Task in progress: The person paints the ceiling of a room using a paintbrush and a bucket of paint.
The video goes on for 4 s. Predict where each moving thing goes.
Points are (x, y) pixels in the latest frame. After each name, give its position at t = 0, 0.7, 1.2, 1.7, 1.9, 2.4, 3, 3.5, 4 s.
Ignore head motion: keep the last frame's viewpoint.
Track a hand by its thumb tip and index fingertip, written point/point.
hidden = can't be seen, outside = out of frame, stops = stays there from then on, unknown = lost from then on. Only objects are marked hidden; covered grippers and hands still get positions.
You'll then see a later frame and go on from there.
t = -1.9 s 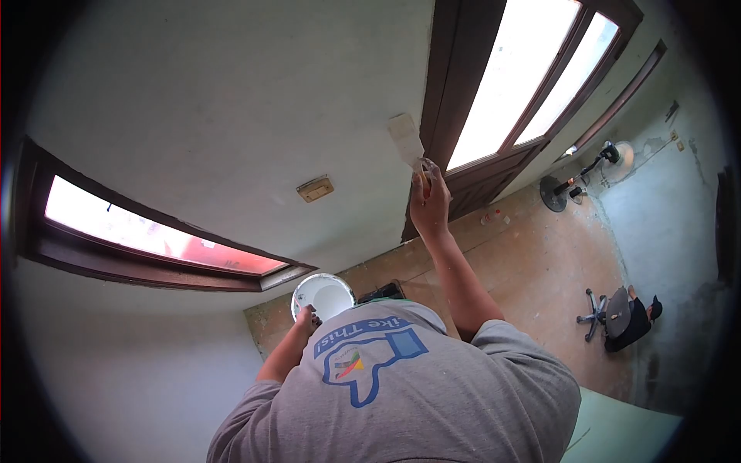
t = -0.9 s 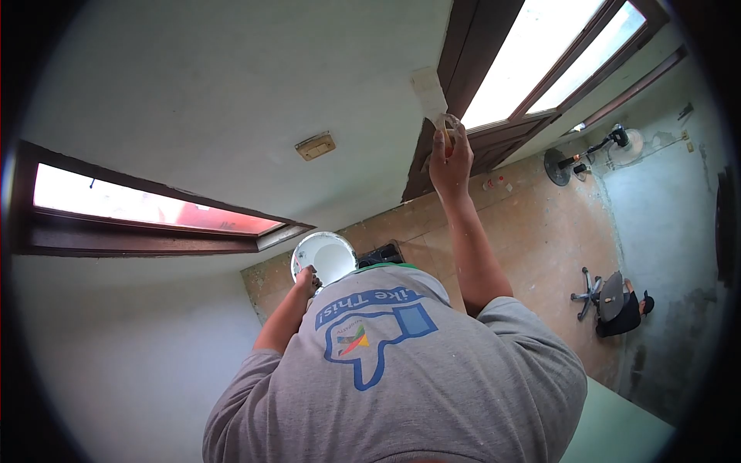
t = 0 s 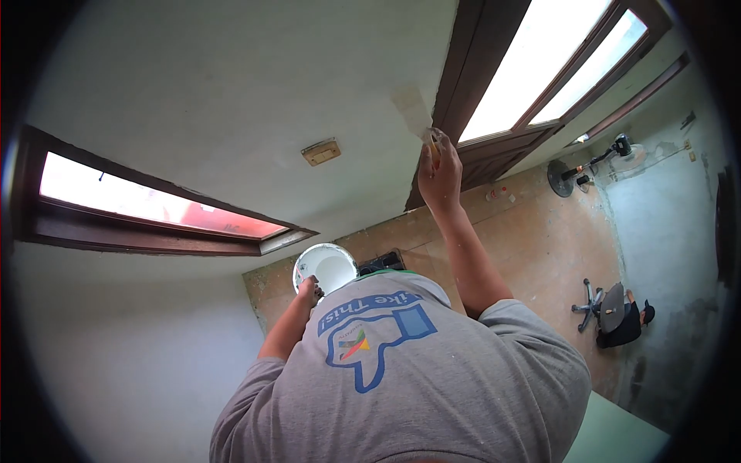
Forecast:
paintbrush with red-tipped handle: (421, 125) (428, 126) (433, 119) (447, 112) (442, 141) (427, 142) (388, 149) (300, 184) (219, 211)
white paint bucket: (325, 271) (325, 274) (323, 274) (325, 273) (325, 274) (324, 274) (318, 276) (310, 283) (302, 291)
left hand: (317, 279)/(315, 280) (317, 280)/(315, 282) (317, 282)/(316, 282) (318, 281)/(315, 281) (317, 279)/(315, 279) (317, 278)/(314, 277) (313, 282)/(312, 283) (309, 283)/(310, 286) (303, 286)/(303, 289)
right hand: (431, 146)/(439, 134) (430, 151)/(438, 136) (437, 147)/(443, 134) (450, 139)/(455, 130) (448, 161)/(452, 151) (432, 164)/(436, 154) (394, 171)/(398, 157) (309, 202)/(309, 187) (228, 229)/(230, 225)

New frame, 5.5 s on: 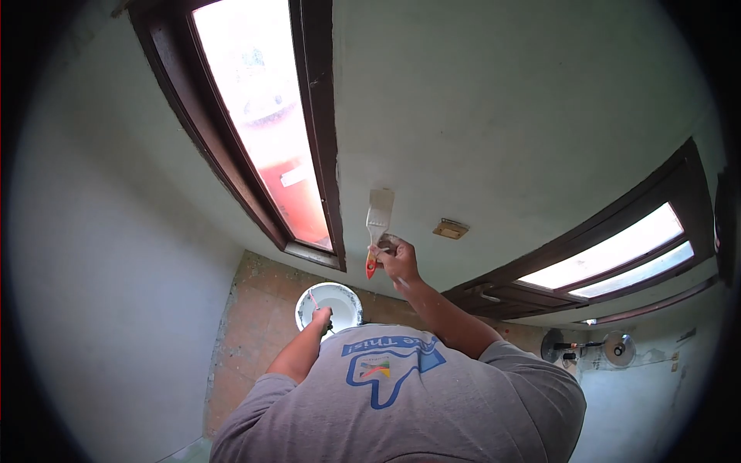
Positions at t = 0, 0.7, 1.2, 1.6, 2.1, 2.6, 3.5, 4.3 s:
paintbrush with red-tipped handle: (376, 229) (387, 213) (392, 217) (386, 233) (380, 241) (378, 241) (364, 216) (344, 247)
white paint bucket: (329, 310) (330, 316) (331, 322) (331, 323) (332, 324) (326, 326) (325, 326) (317, 332)
left hand: (332, 309)/(330, 311) (331, 316)/(330, 318) (332, 322)/(331, 324) (332, 323)/(330, 325) (331, 324)/(330, 326) (327, 326)/(325, 328) (326, 327)/(326, 328) (317, 330)/(317, 332)
right hand: (371, 246)/(373, 240) (381, 233)/(383, 229) (386, 237)/(386, 232) (381, 251)/(380, 250) (377, 257)/(376, 255) (374, 258)/(373, 253) (357, 230)/(358, 230) (340, 262)/(342, 260)

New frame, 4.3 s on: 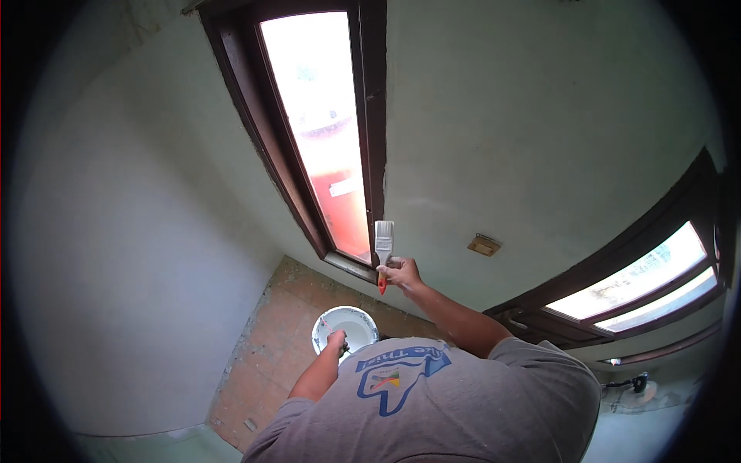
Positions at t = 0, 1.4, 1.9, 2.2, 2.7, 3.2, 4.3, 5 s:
paintbrush with red-tipped handle: (383, 252) (417, 226) (424, 272) (453, 221) (417, 258) (417, 304) hidden (406, 318)
white paint bucket: (345, 333) (355, 331) (360, 329) (363, 327) (366, 328) (363, 328) (366, 294) (378, 302)
left hand: (345, 332)/(345, 334) (355, 332)/(353, 334) (359, 331)/(358, 334) (363, 329)/(361, 332) (366, 330)/(363, 332) (364, 333)/(364, 333) (378, 307)/(367, 307) (370, 295)/(370, 306)
right hand: (378, 265)/(379, 264) (412, 241)/(413, 241) (426, 268)/(422, 268) (456, 224)/(449, 225) (411, 261)/(409, 263) (419, 307)/(414, 309) (389, 311)/(388, 308) (419, 316)/(422, 323)

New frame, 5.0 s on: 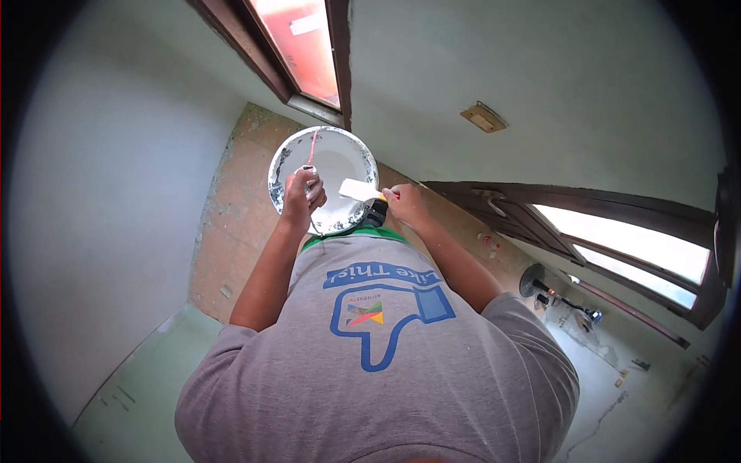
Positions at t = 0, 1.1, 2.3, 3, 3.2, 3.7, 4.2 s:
paintbrush with red-tipped handle: (366, 192) (426, 148) (438, 76) (426, 73) (402, 108) (396, 103) (415, 91)
white paint bucket: (323, 179) (340, 182) (337, 188) (333, 189) stops
left hand: (312, 171)/(313, 186) (346, 170)/(338, 175) (345, 185)/(341, 190) (340, 187)/(337, 191) (339, 188)/(336, 191) (338, 188)/(336, 191) (334, 192)/(328, 193)
right hand: (382, 192)/(386, 201) (424, 183)/(420, 173) (417, 106)/(421, 97) (404, 100)/(409, 90) (385, 133)/(388, 123) (380, 123)/(385, 113) (394, 114)/(399, 103)

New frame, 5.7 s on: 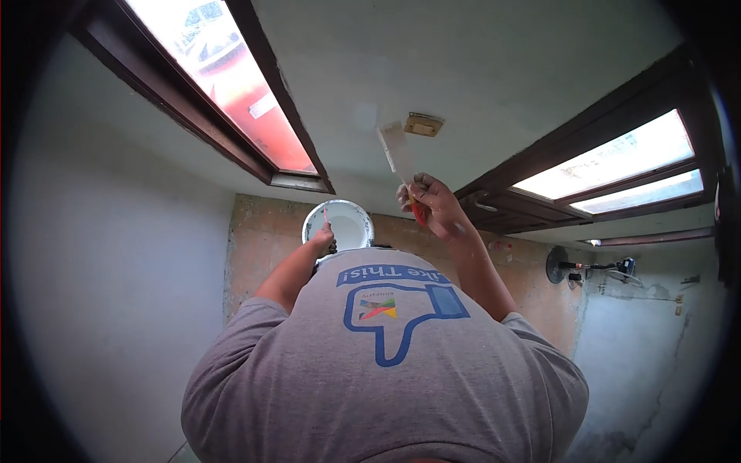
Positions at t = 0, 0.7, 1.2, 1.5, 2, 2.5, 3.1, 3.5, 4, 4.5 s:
paintbrush with red-tipped handle: (403, 169) (389, 106) (386, 119) (380, 137) (367, 112) (369, 157) (385, 147) (416, 135) (413, 118) (417, 105)
right hand: (413, 182)/(407, 180) (382, 124)/(384, 113) (380, 138)/(377, 128) (375, 149)/(373, 141) (361, 128)/(358, 122) (369, 168)/(361, 168) (387, 155)/(377, 161) (412, 152)/(416, 149) (408, 135)/(404, 140) (412, 122)/(403, 127)

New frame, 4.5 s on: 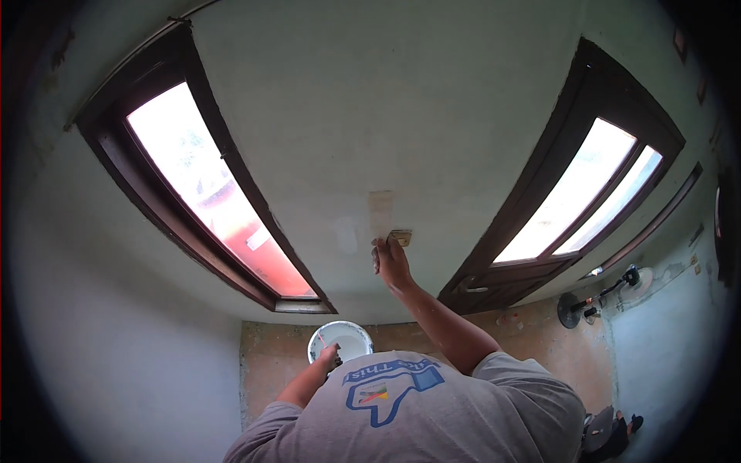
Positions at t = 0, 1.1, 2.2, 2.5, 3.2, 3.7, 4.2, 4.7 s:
paintbrush with red-tipped handle: (381, 227) (364, 240) (353, 341) (349, 352) (363, 339) (374, 329) (409, 289) (414, 246)
white paint bucket: (340, 348) hidden (323, 341) (316, 333) (320, 333) (339, 330) (346, 333) (345, 347)
right hand: (380, 241)/(375, 247) (366, 256)/(365, 262) (363, 343)/(360, 340) (357, 348)/(356, 349) (358, 350)/(360, 351) (390, 323)/(387, 326) (427, 299)/(419, 297) (418, 264)/(418, 265)

